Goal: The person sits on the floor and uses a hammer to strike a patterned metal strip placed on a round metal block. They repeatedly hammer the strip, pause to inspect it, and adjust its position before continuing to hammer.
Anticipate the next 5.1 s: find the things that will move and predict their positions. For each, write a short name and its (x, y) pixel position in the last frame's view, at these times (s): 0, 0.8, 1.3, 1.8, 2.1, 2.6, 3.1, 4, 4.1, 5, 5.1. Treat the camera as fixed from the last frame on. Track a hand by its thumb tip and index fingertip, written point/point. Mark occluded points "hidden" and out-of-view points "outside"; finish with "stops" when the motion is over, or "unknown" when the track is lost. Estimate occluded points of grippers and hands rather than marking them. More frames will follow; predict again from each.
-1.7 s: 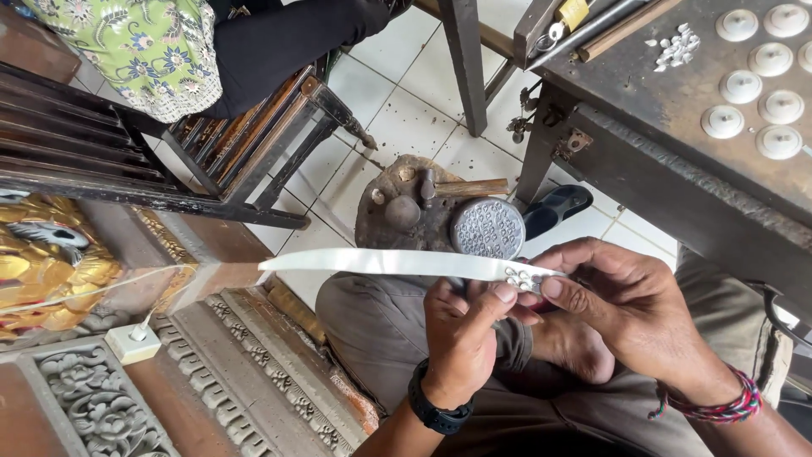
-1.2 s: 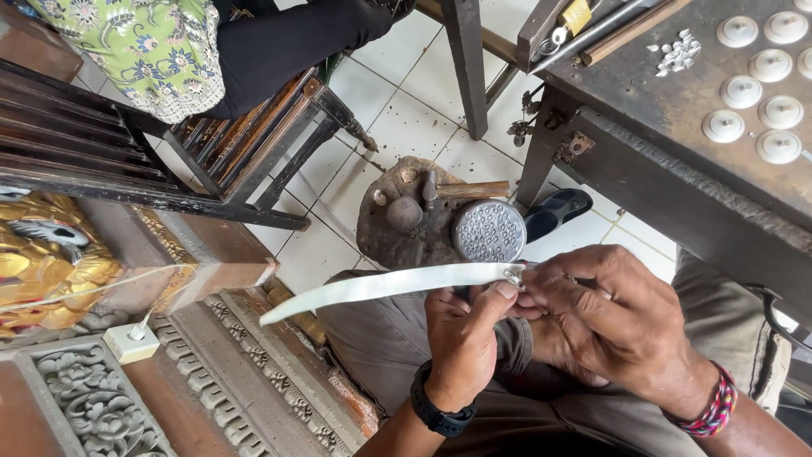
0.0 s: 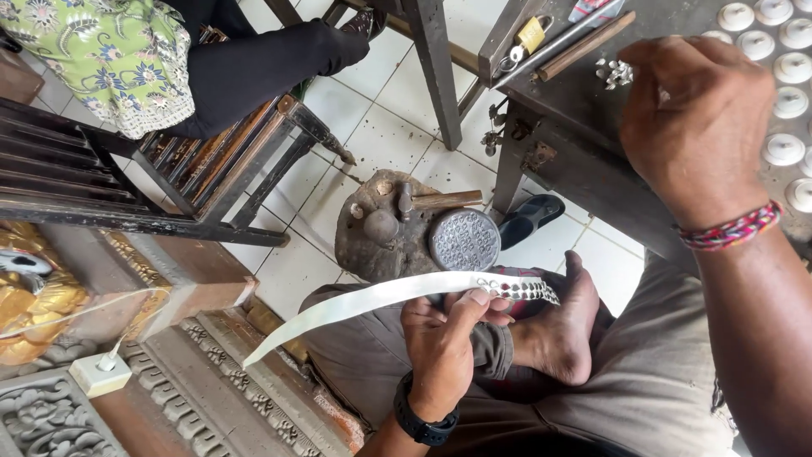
long perforated silver strip: (438, 282) (444, 290) (449, 286) (456, 267) (449, 264) (436, 255) (451, 264) (498, 303) (499, 302) (500, 315) (503, 317)
small steel punch: (436, 301) (443, 304) (449, 305) (453, 303) (441, 291) (422, 289) (433, 295) hidden hidden (488, 293) (489, 294)
left hand: (482, 290)/(495, 299) (494, 301)/(495, 308) (492, 300)/(510, 305) (495, 292)/(465, 325) (489, 287)/(458, 317) (469, 276)/(446, 311) (481, 283)/(457, 319) (539, 317)/(533, 312) (542, 318)/(534, 317) (539, 326)/(511, 318) (543, 329)/(513, 318)
right hand: (652, 73)/(620, 55) (528, 304)/(518, 297) (531, 308)/(510, 302) (521, 299)/(514, 304) (498, 301)/(502, 295) (580, 226)/(550, 229) (662, 59)/(614, 56) (578, 321)/(565, 312) (582, 325)/(564, 313) (576, 327)/(572, 324) (578, 328)/(575, 325)

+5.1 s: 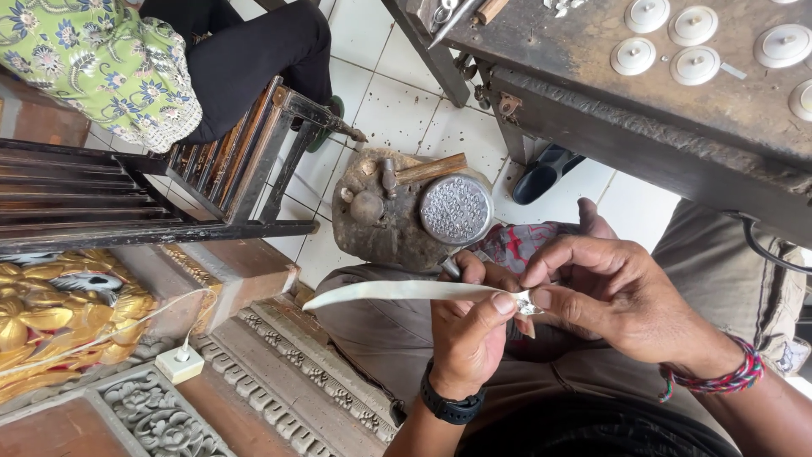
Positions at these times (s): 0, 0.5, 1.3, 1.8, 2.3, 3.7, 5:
long perforated silver strip: (463, 291) (460, 293) (490, 290) (487, 290) (481, 310) (481, 316) (477, 311)
small steel punch: (452, 268) (447, 270) (449, 295) (449, 290) (458, 288) (454, 296) (452, 290)
left hand: (506, 297)/(481, 288) (504, 279)/(475, 282) (510, 281)/(473, 304) (511, 280)/(473, 302) (524, 293)/(479, 306) (521, 299)/(477, 311) (525, 297)/(483, 306)
right hand: (537, 294)/(533, 291) (537, 270)/(530, 254) (529, 279)/(559, 272) (529, 282)/(550, 272) (549, 304)/(550, 274) (550, 294)/(552, 262) (552, 305)/(544, 278)

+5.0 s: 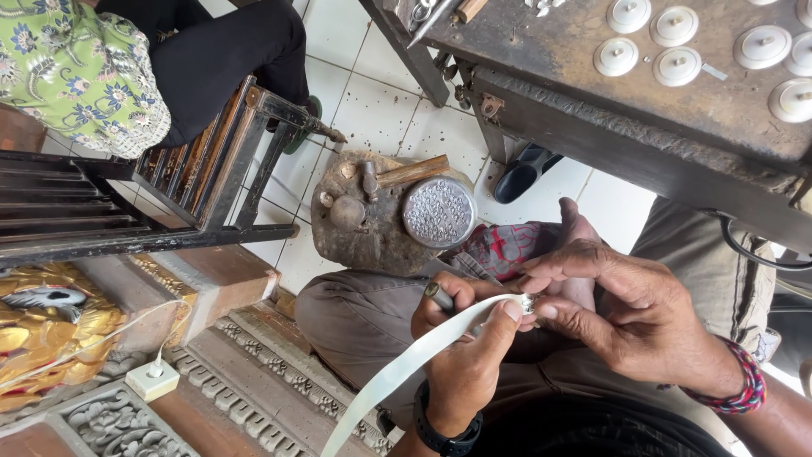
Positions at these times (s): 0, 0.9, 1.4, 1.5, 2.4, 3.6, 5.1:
long perforated silver strip: (467, 319) (469, 319) (468, 317) (468, 323) (462, 319) (435, 309) (410, 276)
small steel punch: (440, 297) (447, 297) (447, 296) (450, 297) (445, 294) (439, 274) (416, 294)
left hand: (516, 303)/(472, 313) (518, 303)/(475, 313) (519, 302)/(475, 314) (523, 302)/(479, 312) (513, 301)/(471, 315) (504, 283)/(465, 290) (470, 301)/(461, 299)
right hand: (544, 311)/(535, 283) (548, 307)/(537, 266) (541, 305)/(533, 267) (542, 304)/(533, 266) (544, 313)/(529, 298) (513, 285)/(503, 275) (501, 309)/(489, 297)

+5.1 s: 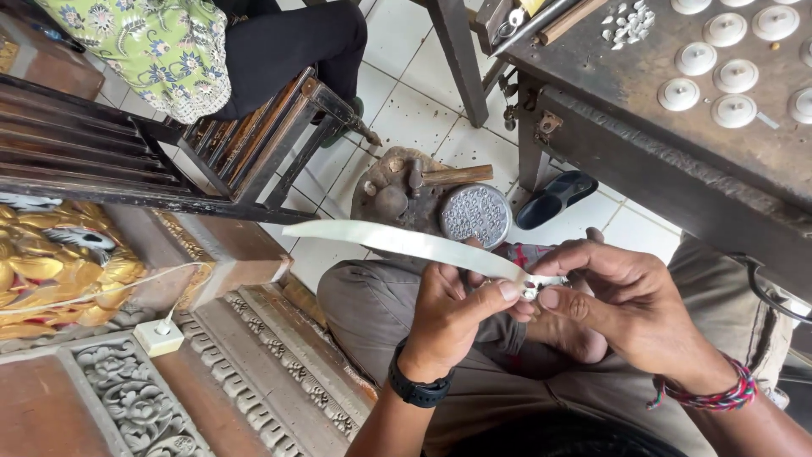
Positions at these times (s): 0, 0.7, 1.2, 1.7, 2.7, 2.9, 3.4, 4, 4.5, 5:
long perforated silver strip: (463, 255) (457, 257) (465, 268) (469, 258) (459, 251) (450, 250) (459, 235) (481, 260) (503, 230) (542, 212)
small steel punch: (464, 273) (462, 277) (473, 290) (471, 281) (461, 277) (456, 275) (445, 256) (436, 263) (373, 229) (404, 244)
left hand: (515, 285)/(504, 284) (514, 277)/(517, 283) (517, 278)/(517, 270) (517, 266)/(522, 270) (510, 274)/(500, 282) (507, 275)/(493, 292) (492, 267)/(461, 277) (472, 254)/(449, 279) (407, 216)/(389, 244) (421, 233)/(417, 241)
right hand: (545, 295)/(533, 284) (532, 309)/(530, 291) (546, 288)/(536, 283) (525, 300)/(528, 279) (671, 34)/(653, 40) (668, 23)/(641, 15) (518, 300)/(514, 272) (499, 293)/(500, 278) (513, 250)/(510, 239) (544, 228)/(544, 220)

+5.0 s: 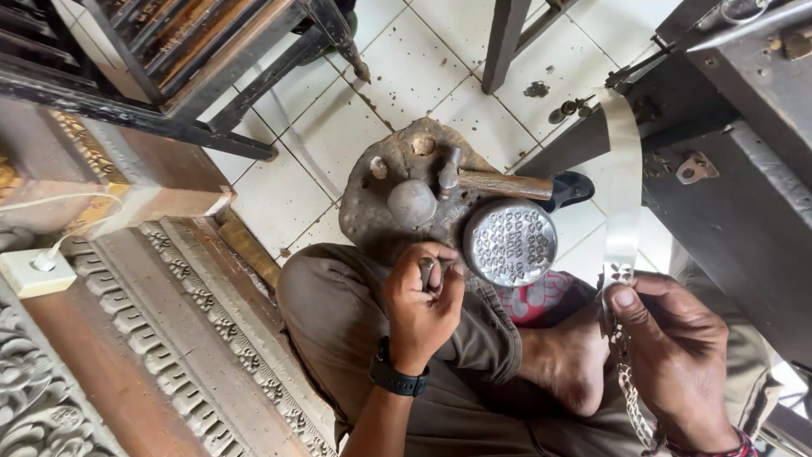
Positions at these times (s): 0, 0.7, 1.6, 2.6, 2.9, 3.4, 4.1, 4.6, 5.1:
long perforated silver strip: (619, 273) (580, 242) (574, 233) (514, 269) (511, 263) (517, 270) (526, 294) (535, 318) (515, 271)
round patterned metal block: (511, 242) (513, 243) (474, 237) (478, 223) stops
small steel punch: (426, 273) hidden hidden (436, 243) (462, 264) (504, 277) outside outside (501, 256)
left hand: (452, 263)/(447, 274) (529, 288)/(466, 279) (509, 275)/(448, 275) (429, 242)/(446, 230) (475, 266)/(469, 255) (512, 263)/(511, 262) outside outside (507, 272)/(518, 257)
right hand: (618, 296)/(618, 284) (580, 260)/(575, 262) (573, 249)/(568, 249) (511, 265)/(505, 275) (513, 271)/(510, 283) (527, 284)/(518, 283) (529, 280)/(531, 297) (536, 281)/(522, 286) (519, 285)/(523, 279)

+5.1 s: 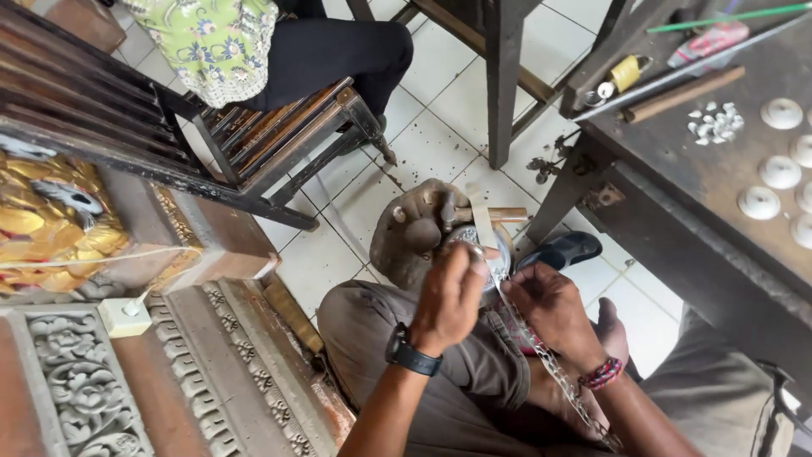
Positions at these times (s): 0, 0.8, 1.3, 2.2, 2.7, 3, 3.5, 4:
wooden-handled hammer: (482, 215) (499, 173) (539, 233) (562, 260) (548, 272) stops
small steel punch: (476, 254) (446, 272) (448, 272) (432, 248) (454, 248) (471, 246) (464, 247) (476, 246)
left hand: (478, 262)/(490, 257) (493, 288)/(488, 273) (494, 288)/(493, 274) (428, 260)/(445, 264) (453, 247)/(458, 235) (470, 246)/(471, 233) (459, 240)/(465, 235) (481, 248)/(478, 235)
right hand: (503, 292)/(507, 289) (511, 207)/(512, 198) (530, 248)/(555, 253) (514, 279)/(539, 292) (510, 294)/(531, 307) (507, 292)/(529, 304) (506, 294)/(521, 302) (498, 291)/(513, 298)

